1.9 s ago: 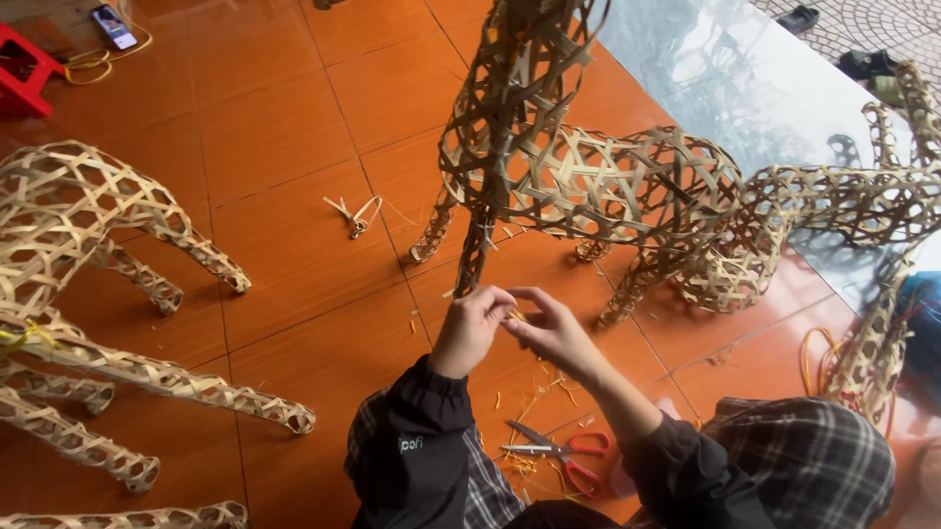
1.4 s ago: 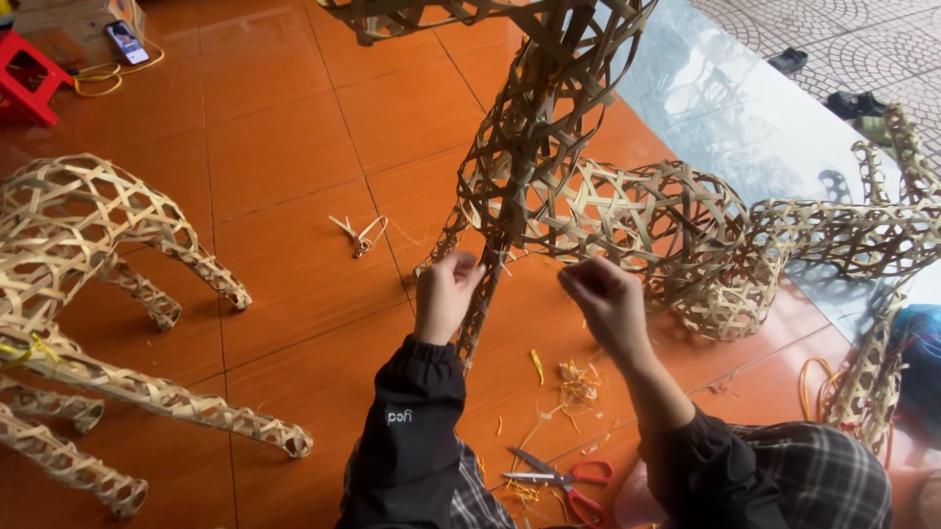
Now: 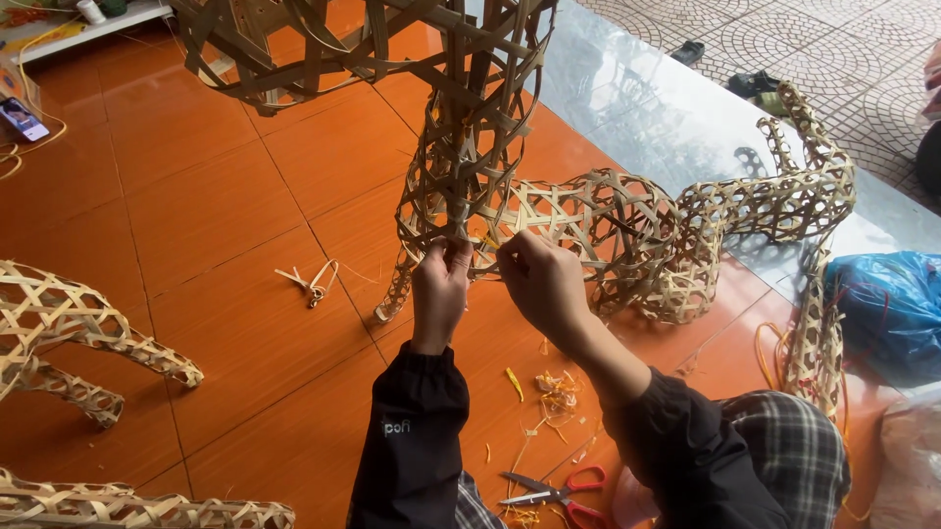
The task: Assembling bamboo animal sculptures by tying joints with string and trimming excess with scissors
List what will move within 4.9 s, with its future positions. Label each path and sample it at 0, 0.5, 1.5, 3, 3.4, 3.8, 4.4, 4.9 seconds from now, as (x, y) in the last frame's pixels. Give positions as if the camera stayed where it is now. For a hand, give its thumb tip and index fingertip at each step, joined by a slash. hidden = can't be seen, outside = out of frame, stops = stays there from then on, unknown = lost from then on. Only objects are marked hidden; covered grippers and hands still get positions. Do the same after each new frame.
piece of yellow string: (487, 242) (494, 247) (478, 256) (456, 302) (484, 272) (485, 275) (456, 270) (468, 293)
left hand: (464, 244)/(463, 247) (456, 250)/(462, 247) (447, 256)/(458, 260) (429, 292)/(439, 297) (471, 283)/(490, 260) (472, 272)/(488, 262) (461, 278)/(461, 268) (466, 279)/(461, 285)
right hand: (512, 248)/(512, 257) (512, 255)/(512, 263) (482, 261)/(477, 275) (479, 286)/(481, 287) (487, 289)/(482, 282) (486, 309)/(479, 315) (472, 262)/(454, 259) (475, 281)/(470, 276)

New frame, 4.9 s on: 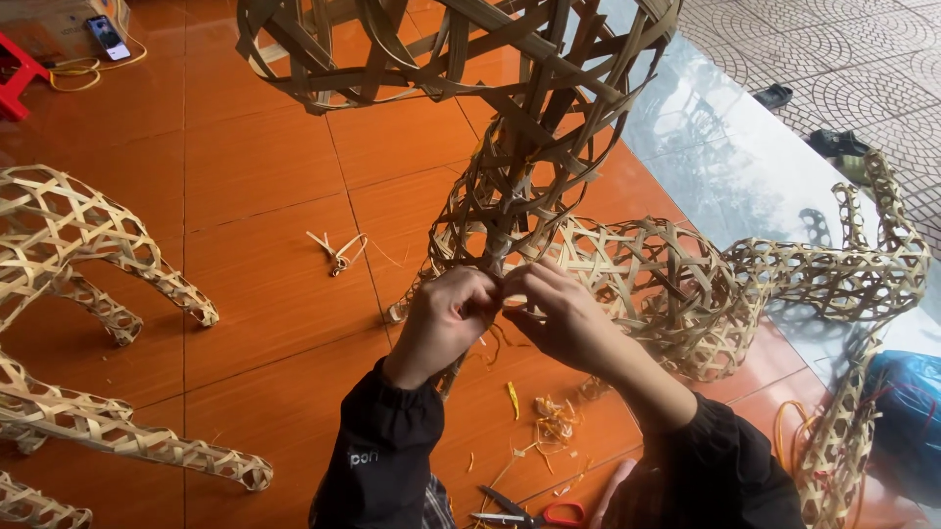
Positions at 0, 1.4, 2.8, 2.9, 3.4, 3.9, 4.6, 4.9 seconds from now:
piece of yellow string: (497, 316) (472, 312) (512, 301) (516, 300) (505, 294) (496, 292) (475, 303) (495, 295)
left hand: (497, 301)/(491, 306) (487, 299)/(495, 306) (500, 309)/(502, 306) (499, 309)/(504, 307) (493, 295)/(506, 288) (483, 301)/(484, 264) (467, 315)/(472, 301) (474, 308)/(480, 308)
right hand: (506, 306)/(502, 300) (514, 283)/(504, 288) (516, 314)/(508, 325) (527, 299)/(509, 276) (504, 304)/(494, 300) (490, 307)/(494, 309) (485, 310)/(473, 308) (520, 278)/(518, 283)

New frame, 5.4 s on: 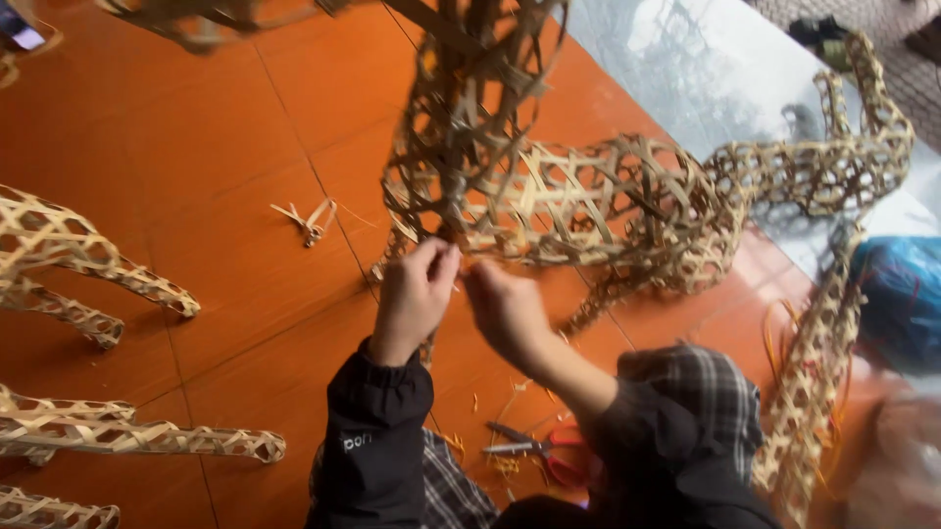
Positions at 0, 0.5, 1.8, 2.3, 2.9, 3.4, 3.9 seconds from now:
red-handled scissors: (541, 447) (529, 447) (523, 446) (523, 422) (578, 383) (549, 328) (487, 274)
piece of yellow string: (462, 256) (448, 248) (439, 239) (440, 240) (448, 242) (454, 255) (453, 253)
right hand: (470, 288)/(469, 285) (511, 444)/(513, 441) (534, 452)/(524, 432) (525, 434)/(527, 429) (575, 404)/(564, 385) (555, 359)/(538, 353) (501, 283)/(469, 305)

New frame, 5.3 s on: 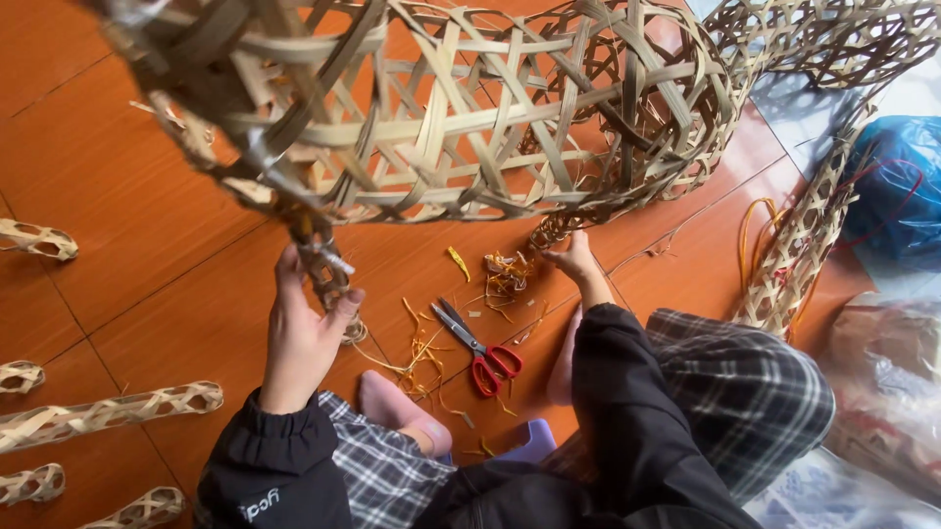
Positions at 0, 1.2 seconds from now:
woven bamboo animal sculpture: (419, 125) (437, 110)
left hand: (359, 292)/(303, 240) (317, 278)/(292, 235)
right hand: (538, 252)/(561, 225) (511, 247)/(512, 242)

